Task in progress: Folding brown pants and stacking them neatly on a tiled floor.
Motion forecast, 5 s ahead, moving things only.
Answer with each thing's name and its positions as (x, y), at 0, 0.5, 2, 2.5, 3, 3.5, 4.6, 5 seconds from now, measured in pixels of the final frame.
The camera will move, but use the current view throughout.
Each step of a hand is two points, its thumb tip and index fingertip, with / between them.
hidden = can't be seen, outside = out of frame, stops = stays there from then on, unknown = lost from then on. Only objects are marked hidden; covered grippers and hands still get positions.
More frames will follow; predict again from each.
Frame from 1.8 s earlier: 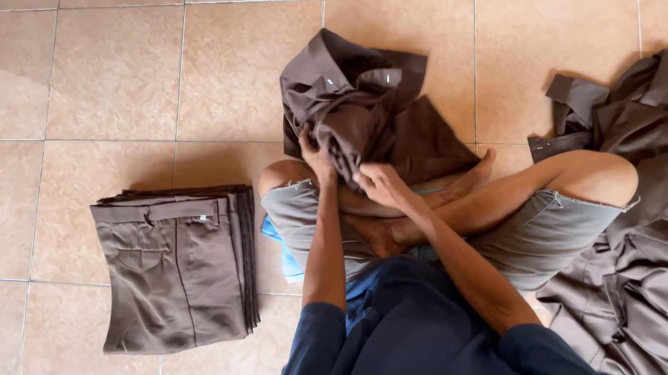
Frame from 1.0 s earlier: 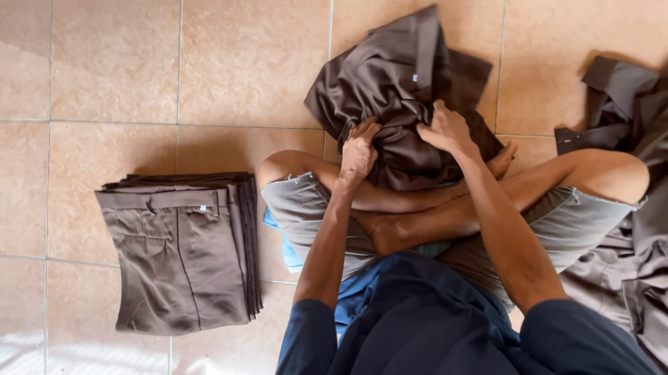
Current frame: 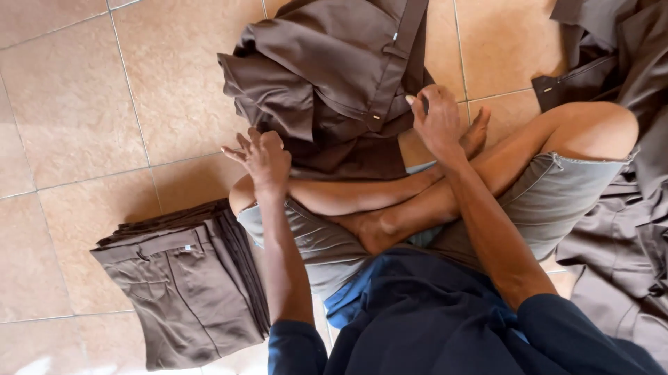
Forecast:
brown pants: (334, 78) (357, 94) (349, 131) (329, 133) (368, 117) (360, 119) (322, 133) (345, 112)
left hand: (278, 139)/(279, 129) (405, 166)/(403, 147) (294, 125)/(292, 118) (234, 93)/(247, 92) (268, 108)/(273, 110) (260, 94)/(261, 89) (401, 146)/(391, 108) (361, 85)/(349, 69)
right hand: (408, 99)/(419, 99) (426, 79)/(437, 74) (425, 126)/(424, 110) (408, 167)/(402, 153) (458, 131)/(459, 110) (436, 161)/(446, 149) (407, 125)/(423, 103) (360, 176)/(361, 164)

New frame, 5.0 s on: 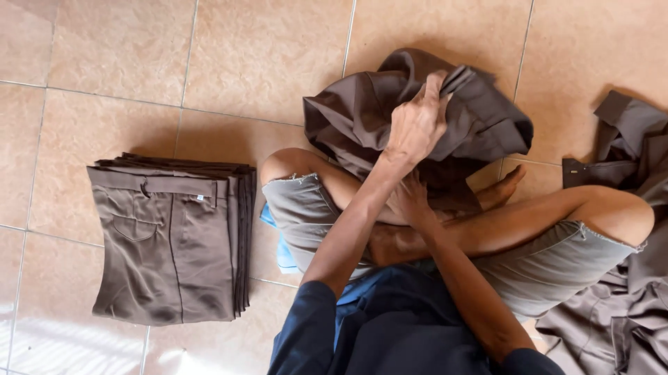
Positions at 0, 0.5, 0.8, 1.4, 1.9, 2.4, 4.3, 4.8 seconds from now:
brown pants: (417, 115) (456, 96) (463, 106) (447, 104) (450, 107) (443, 108) (441, 112) (433, 118)
left hand: (442, 96)/(438, 79) (297, 87)/(290, 85) (303, 109)/(290, 110) (277, 106)/(267, 113) (290, 110)/(281, 114) (292, 106)/(290, 111) (286, 105)/(282, 109) (281, 107)/(273, 112)
right hand: (389, 184)/(394, 173) (554, 144)/(557, 134) (457, 155)/(473, 130) (482, 170)/(479, 160) (509, 163)/(509, 157) (508, 127)/(504, 121) (535, 168)/(499, 167) (445, 175)/(455, 175)

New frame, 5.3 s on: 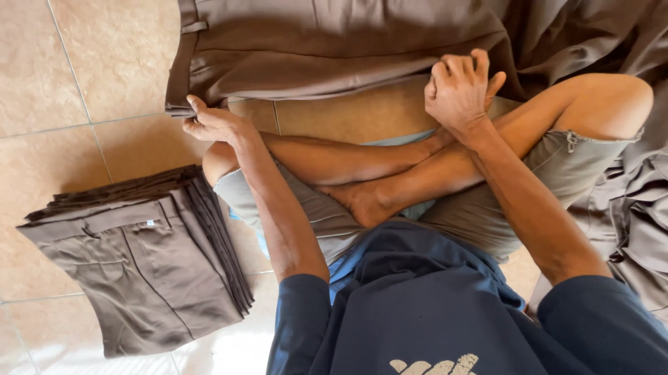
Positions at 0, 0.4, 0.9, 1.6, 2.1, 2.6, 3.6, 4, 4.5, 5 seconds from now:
brown pants: (371, 42) (395, 36) outside (351, 47) outside (336, 45) (325, 46) (326, 48) (303, 52) (297, 60)
left hand: (188, 101)/(192, 106) (339, 85)/(311, 47) (326, 45)/(338, 16) (208, 91)/(197, 63) (144, 3)/outside (211, 151)/(202, 134) (331, 99)/(288, 67) (298, 88)/(243, 73) (316, 116)/(294, 74) (289, 72)/(241, 57)
right hand: (431, 79)/(437, 77) (426, 66)/(426, 68) (421, 46)/(427, 34) (445, 39)/(450, 32) outside (404, 100)/(400, 96) (479, 19)/outside (366, 27)/(361, 10) (404, 86)/(419, 53) (394, 98)/(417, 61)

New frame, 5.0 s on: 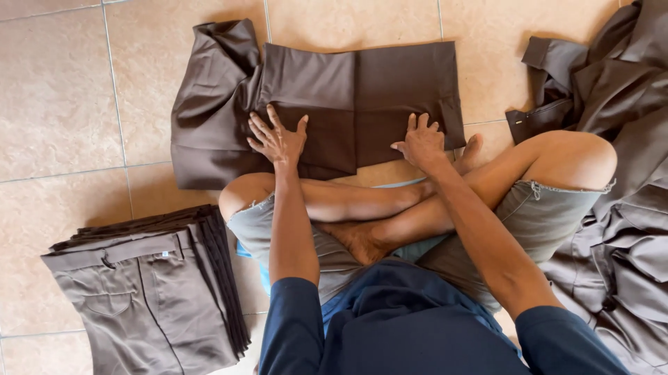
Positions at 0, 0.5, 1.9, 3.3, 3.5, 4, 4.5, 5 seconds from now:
left hand: (306, 119)/(268, 105) (295, 118)/(254, 107) (386, 100)/(382, 94) (269, 74)/(266, 63) (263, 60)/(265, 56) (342, 130)/(302, 109) (345, 134)/(305, 112) (348, 130)/(306, 109)
right hand: (395, 144)/(415, 115) (383, 152)/(403, 117) (448, 89)/(426, 89) (447, 104)/(449, 108) (447, 100)/(450, 105) (453, 91)/(464, 95) (377, 124)/(377, 95) (464, 101)/(475, 98)

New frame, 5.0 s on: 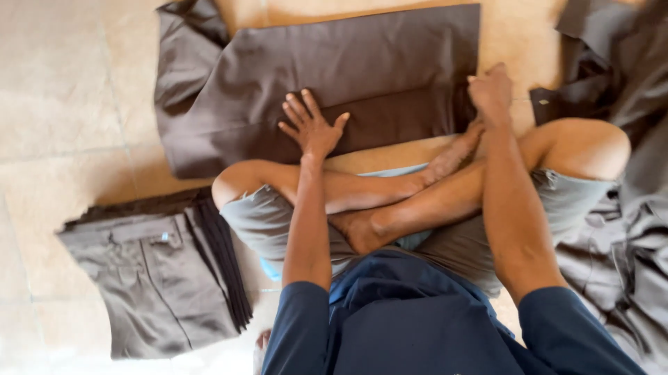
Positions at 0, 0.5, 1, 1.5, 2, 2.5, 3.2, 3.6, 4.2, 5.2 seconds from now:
brown pants: (313, 89) (313, 97) (318, 93) (332, 91) (357, 77) (297, 83) (353, 70) (352, 64) (345, 61) (345, 64)
left hand: (347, 115)/(303, 93) (325, 130)/(304, 113) (327, 133)/(319, 123) (328, 136)/(321, 122) (396, 140)/(397, 110) (409, 141)/(408, 141) (367, 118)/(349, 101) (373, 110)/(357, 80) (366, 108)/(348, 82) (367, 113)/(350, 87)
right hand: (474, 81)/(486, 78) (460, 83)/(467, 83) (472, 85)/(479, 80) (490, 68)/(502, 66) outside (418, 64)/(425, 68) (507, 62)/(514, 69) (504, 58)/(512, 58) (504, 58)/(509, 64) (482, 64)/(491, 49)

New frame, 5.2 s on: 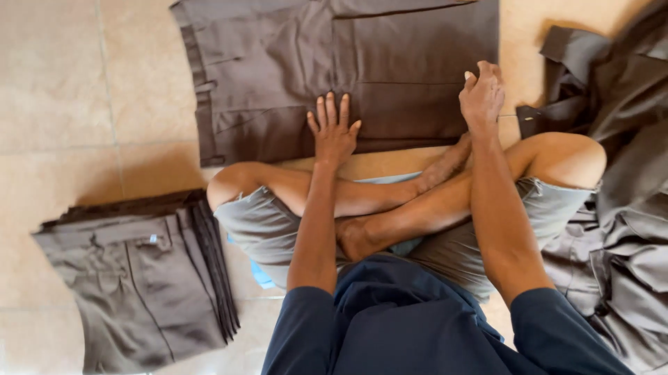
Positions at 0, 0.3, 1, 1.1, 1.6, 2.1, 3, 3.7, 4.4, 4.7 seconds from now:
brown pants: (339, 75) (345, 75) (359, 81) (359, 84) (380, 79) (373, 78) (288, 86) (329, 92) (331, 83) (262, 65)
left hand: (359, 123)/(343, 97) (360, 122)/(346, 97) (356, 117)/(348, 99) (360, 120)/(351, 104) (376, 127)/(366, 110) (383, 130)/(377, 118) (308, 142)/(330, 139) (348, 128)/(329, 110) (284, 98)/(266, 86) (263, 45)/(274, 17)
right hand: (471, 79)/(479, 66) (494, 79)/(504, 81) (503, 77)/(509, 81) (510, 73)/(513, 77) (556, 40)/(566, 41) outside (351, 114)/(378, 120) (365, 110)/(386, 74) (370, 92)/(385, 74) outside

